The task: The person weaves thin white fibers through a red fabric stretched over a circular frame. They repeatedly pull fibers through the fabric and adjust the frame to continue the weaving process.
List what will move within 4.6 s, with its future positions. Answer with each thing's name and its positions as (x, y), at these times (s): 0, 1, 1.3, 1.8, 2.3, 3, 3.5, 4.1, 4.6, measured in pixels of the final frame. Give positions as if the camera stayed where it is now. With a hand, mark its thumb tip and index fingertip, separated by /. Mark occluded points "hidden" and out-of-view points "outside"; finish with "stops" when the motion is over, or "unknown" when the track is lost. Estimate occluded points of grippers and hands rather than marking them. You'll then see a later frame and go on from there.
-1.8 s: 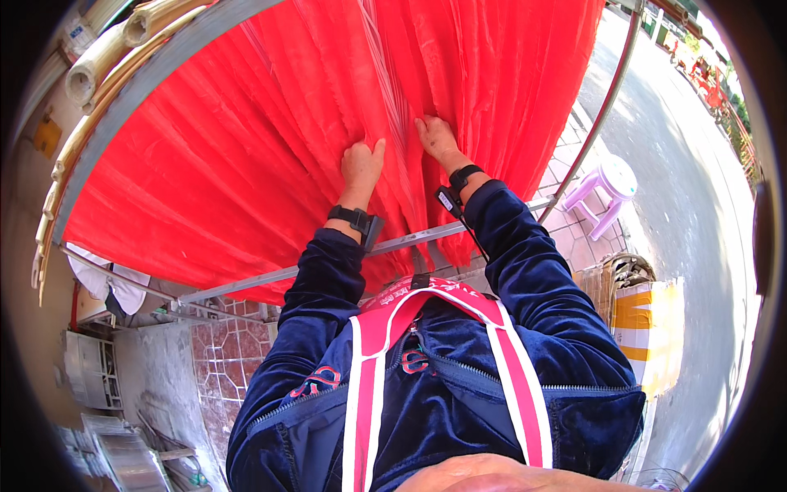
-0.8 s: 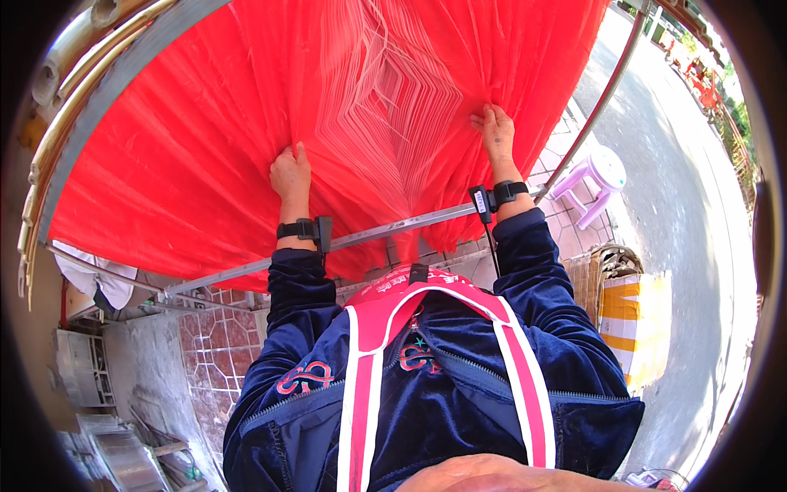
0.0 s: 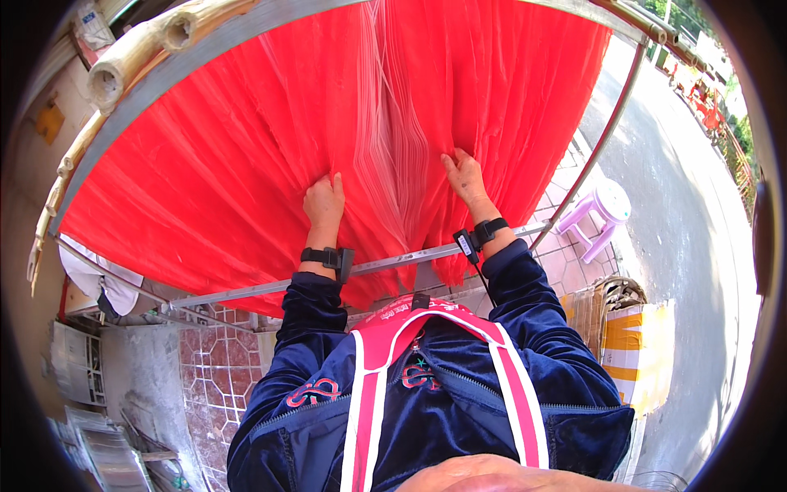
red fabric with white fibers: (391, 141) (394, 128) (391, 130) (395, 168) (399, 175) (401, 184) (404, 192) (396, 200) (382, 195)
left hand: (338, 174)/(330, 185) (347, 88)/(336, 101) (314, 89)/(302, 102) (365, 153)/(351, 156) (391, 207)/(374, 206) (341, 210)/(345, 213) (327, 209)/(331, 215) (348, 213)/(348, 219) (354, 218)/(352, 228)
right hand: (443, 154)/(452, 151) (424, 43)/(431, 50) (450, 36)/(459, 41) (417, 145)/(434, 148) (421, 185)/(423, 184) (461, 178)/(458, 176) (476, 181)/(475, 180) (442, 202)/(444, 200) (436, 269)/(438, 271)

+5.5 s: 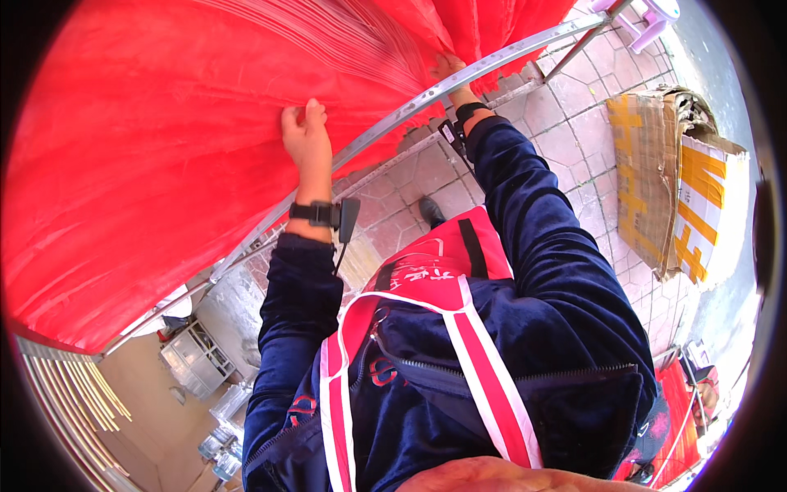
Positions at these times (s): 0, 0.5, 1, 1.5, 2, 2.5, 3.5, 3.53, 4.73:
red fabric with white fibers: (332, 61) (354, 52) (379, 56) (387, 66) (379, 74) (359, 88) (384, 81) (384, 81) (360, 82)
left hand: (311, 103)/(312, 106) (416, 118)/(405, 120) (390, 94)/(395, 117) (331, 131)/(343, 137) (338, 146)/(340, 155) (348, 146)/(343, 153) (303, 154)/(304, 154) (301, 155)/(302, 155) (361, 142)/(356, 152)
right hand: (441, 53)/(436, 51) (455, 73)/(449, 71) (466, 58)/(463, 58) (517, 55)/(512, 51) (494, 70)/(491, 67) (449, 74)/(450, 71) (542, 75)/(538, 71) (545, 76)/(541, 71) (482, 102)/(481, 103)

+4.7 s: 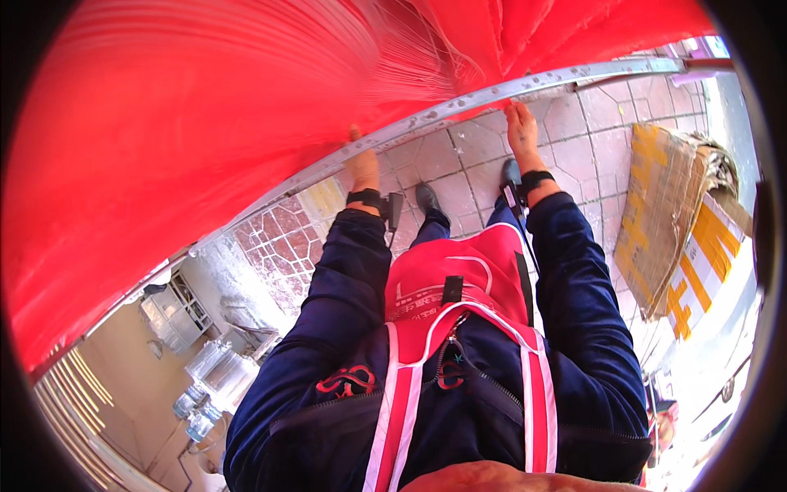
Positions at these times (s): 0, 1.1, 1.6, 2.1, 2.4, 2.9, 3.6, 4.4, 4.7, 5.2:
red fabric with white fibers: (369, 61) outside hidden hidden hidden hidden hidden hidden hidden hidden
left hand: (361, 128)/(354, 136) (396, 141)/(409, 134) (206, 159)/(236, 117) (118, 294)/(120, 238) (146, 279)/(154, 226) (156, 236)/(174, 184) unknown
right hand: (509, 106)/(507, 105) (497, 85)/(477, 74) unknown

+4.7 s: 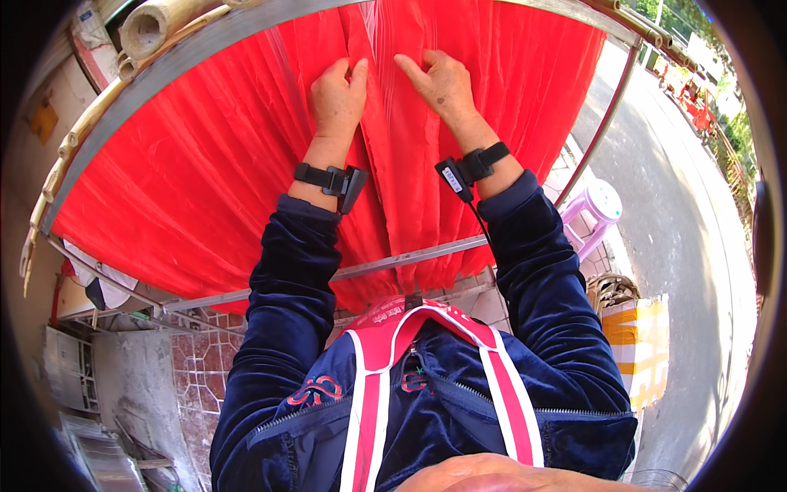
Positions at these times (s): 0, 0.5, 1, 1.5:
left hand: (362, 62)/(350, 69) (347, 111)/(348, 126) (344, 114)/(338, 121) (369, 23)/(350, 39)
right hand: (403, 59)/(426, 72) (424, 106)/(425, 111) (433, 107)/(434, 112) (395, 31)/(419, 38)

